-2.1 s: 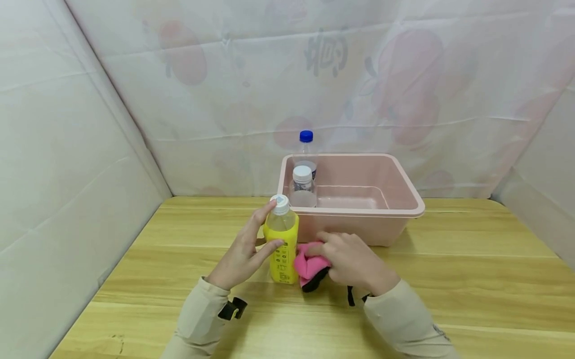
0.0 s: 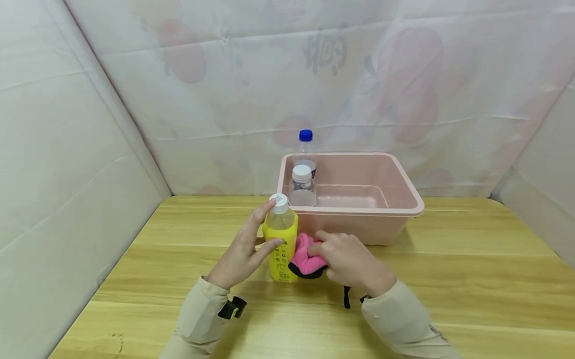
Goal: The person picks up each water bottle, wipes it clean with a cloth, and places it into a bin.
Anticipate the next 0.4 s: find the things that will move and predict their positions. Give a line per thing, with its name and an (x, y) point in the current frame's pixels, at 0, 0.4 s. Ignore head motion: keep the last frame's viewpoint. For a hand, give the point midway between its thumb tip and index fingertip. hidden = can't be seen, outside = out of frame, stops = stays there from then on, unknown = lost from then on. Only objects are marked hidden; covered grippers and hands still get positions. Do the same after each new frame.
pink cloth with black trim: (308, 256) (308, 272)

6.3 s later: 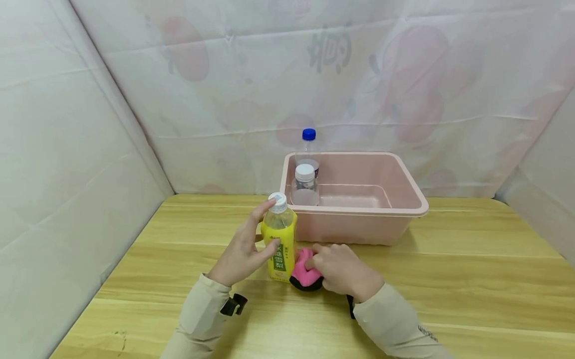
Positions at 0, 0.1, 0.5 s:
pink cloth with black trim: (306, 270) (306, 270) (309, 256)
right hand: (330, 273) (331, 274) (325, 252)

